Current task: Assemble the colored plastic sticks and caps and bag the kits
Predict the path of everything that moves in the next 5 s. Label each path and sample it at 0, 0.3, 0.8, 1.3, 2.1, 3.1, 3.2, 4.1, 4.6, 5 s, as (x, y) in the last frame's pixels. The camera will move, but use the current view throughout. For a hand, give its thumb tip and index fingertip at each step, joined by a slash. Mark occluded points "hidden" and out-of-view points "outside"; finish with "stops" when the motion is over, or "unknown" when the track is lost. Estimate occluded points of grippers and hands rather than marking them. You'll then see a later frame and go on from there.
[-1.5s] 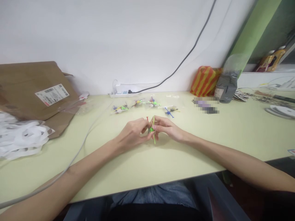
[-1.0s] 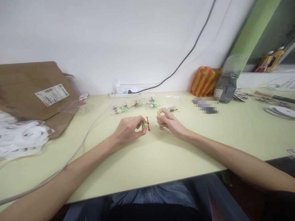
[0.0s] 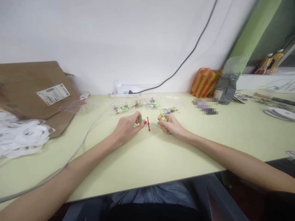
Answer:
neon green plastic stick: (164, 118) (161, 120) (157, 122) (154, 120) (154, 120) (150, 123) stops
left hand: (144, 122)/(141, 121) (143, 119)/(140, 120) (142, 120)/(141, 117) (143, 121)/(142, 118) (143, 120)/(142, 119) (143, 120)/(141, 118) (141, 118)/(140, 118) (143, 118)/(144, 116) stops
right hand: (158, 124)/(163, 122) (158, 123)/(158, 119) (161, 121)/(154, 117) (160, 121)/(159, 122) (158, 121)/(157, 123) (157, 122)/(151, 123) (158, 122)/(152, 123) (158, 123)/(151, 124) (158, 123)/(151, 117) (169, 112)/(166, 109)

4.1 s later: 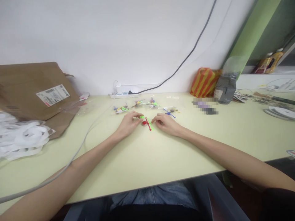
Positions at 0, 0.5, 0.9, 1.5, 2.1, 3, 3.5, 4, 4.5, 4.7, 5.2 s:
blue plastic stick: (171, 114) (171, 114) (166, 111) (157, 117) (154, 121) (156, 116) (156, 122) (153, 123) stops
blue round cap: (169, 114) (169, 114) (168, 112) (155, 118) (147, 129) (145, 129) (144, 123) (146, 127) stops
left hand: (143, 119)/(144, 117) (143, 119)/(144, 117) (141, 118)/(144, 117) (150, 124)/(151, 117) (151, 128)/(152, 131) (151, 132)/(145, 131) (149, 126)/(148, 122) (150, 129)/(150, 128) (148, 129)/(148, 127) (148, 129)/(148, 127) (149, 126)/(151, 125)
right hand: (158, 123)/(152, 124) (158, 123)/(151, 117) (169, 112)/(166, 109) (155, 119)/(157, 118) (154, 121)/(159, 128) (160, 116)/(154, 105) (163, 120)/(153, 115) (162, 121)/(153, 112) (164, 118)/(158, 109) (169, 113)/(163, 105) (174, 113)/(169, 111)

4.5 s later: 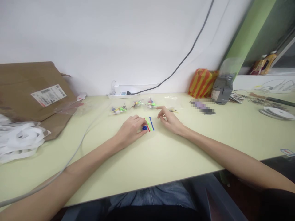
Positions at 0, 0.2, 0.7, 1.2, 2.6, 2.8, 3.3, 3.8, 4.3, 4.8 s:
black plastic stick: (172, 110) (170, 111) (167, 111) (166, 108) (151, 126) (152, 124) (153, 121) (158, 124) (160, 118) (150, 123)
black round cap: hidden hidden hidden (168, 110) (151, 123) (150, 124) (148, 125) (148, 130) (149, 127) (149, 126)
left hand: (147, 130)/(146, 127) (147, 130)/(146, 128) (147, 127)/(149, 125) (146, 127)/(150, 126) (152, 129)/(151, 120) (151, 129)/(151, 124) (150, 128)/(148, 126) (148, 132)/(150, 131) (150, 131)/(148, 129) (151, 130)/(145, 129)
right hand: (163, 119)/(156, 109) (167, 113)/(162, 105) (172, 114)/(167, 111) (168, 113)/(168, 110) (151, 127)/(150, 120) (150, 127)/(152, 114) (151, 126)/(152, 125) (153, 121)/(157, 125) (155, 112)/(157, 119) (152, 124)/(150, 125)

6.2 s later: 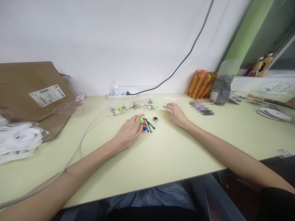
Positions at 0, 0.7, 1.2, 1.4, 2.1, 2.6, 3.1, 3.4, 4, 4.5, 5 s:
yellow plastic stick: (165, 113) (157, 114) (153, 117) (150, 121) (150, 123) (153, 123) (157, 121) (160, 123) (148, 124) stops
yellow round cap: (165, 114) (157, 114) (152, 118) (149, 122) (148, 125) (148, 130) (146, 131) (143, 128) (142, 122) (144, 126) (160, 122)
left hand: (143, 124)/(144, 116) (147, 126)/(149, 119) (148, 127)/(149, 119) (149, 129)/(149, 122) (148, 128)/(148, 124) (150, 133)/(148, 131) (147, 135)/(148, 133) (146, 129)/(145, 127) (145, 126)/(142, 122) (148, 130)/(146, 122) (139, 120)/(140, 109)
right hand: (168, 112)/(163, 109) (160, 112)/(155, 110) (150, 123)/(154, 118) (149, 127)/(152, 123) (149, 127)/(149, 127) (149, 128)/(153, 130) (154, 120)/(157, 124) (154, 115)/(156, 122) (148, 116)/(154, 122) (145, 126)/(145, 127) (163, 122)/(163, 123)

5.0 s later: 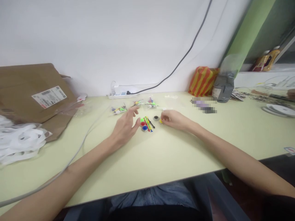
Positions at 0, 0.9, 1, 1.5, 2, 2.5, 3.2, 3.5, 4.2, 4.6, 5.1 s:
yellow round cap: (160, 121) (153, 121) stops
white plastic stick: (166, 109) (166, 109) (165, 108) (162, 107) (153, 118) (150, 120) (153, 118) (155, 119) (149, 119) (147, 120) (147, 122)
white round cap: (164, 109) (164, 109) (163, 110) (157, 114) (151, 118) (149, 124) (148, 127) (145, 129) (140, 123) (141, 122) (143, 121)
left hand: (139, 119)/(140, 108) (141, 122)/(142, 111) (141, 122)/(142, 111) (143, 124)/(144, 113) (148, 127)/(147, 112) (149, 127)/(147, 124) (149, 129)/(148, 128) (147, 129)/(146, 129) (143, 124)/(142, 122) (143, 125)/(142, 122) (144, 124)/(144, 120)
right hand: (164, 121)/(163, 122) (155, 116)/(158, 121) (160, 112)/(159, 116) (164, 113)/(162, 109) (152, 120)/(150, 120) (149, 124)/(150, 124) (151, 120)/(152, 126) (153, 119)/(157, 125) (146, 112)/(153, 120) (146, 113)/(151, 119) (147, 122)/(145, 126)

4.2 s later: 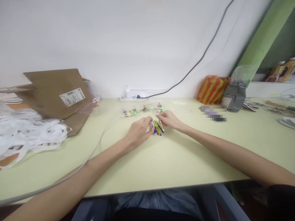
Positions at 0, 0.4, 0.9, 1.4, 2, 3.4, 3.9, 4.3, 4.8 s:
white round cap: (151, 125) (152, 125) (155, 123) (166, 124) (166, 127) stops
left hand: (153, 127)/(152, 125) (153, 127)/(153, 125) (155, 126)/(155, 122) (158, 128)/(157, 120) (156, 127)/(157, 119) (157, 133)/(155, 118) (156, 134)/(154, 117) (155, 133)/(153, 117) (155, 133)/(156, 121)
right hand: (157, 115)/(163, 124) (156, 117)/(160, 122) (158, 125)/(156, 128) (164, 121)/(163, 123) (167, 127)/(166, 128) (166, 123)/(162, 114) (167, 132)/(162, 112) (166, 132)/(161, 115) (166, 131)/(161, 116)

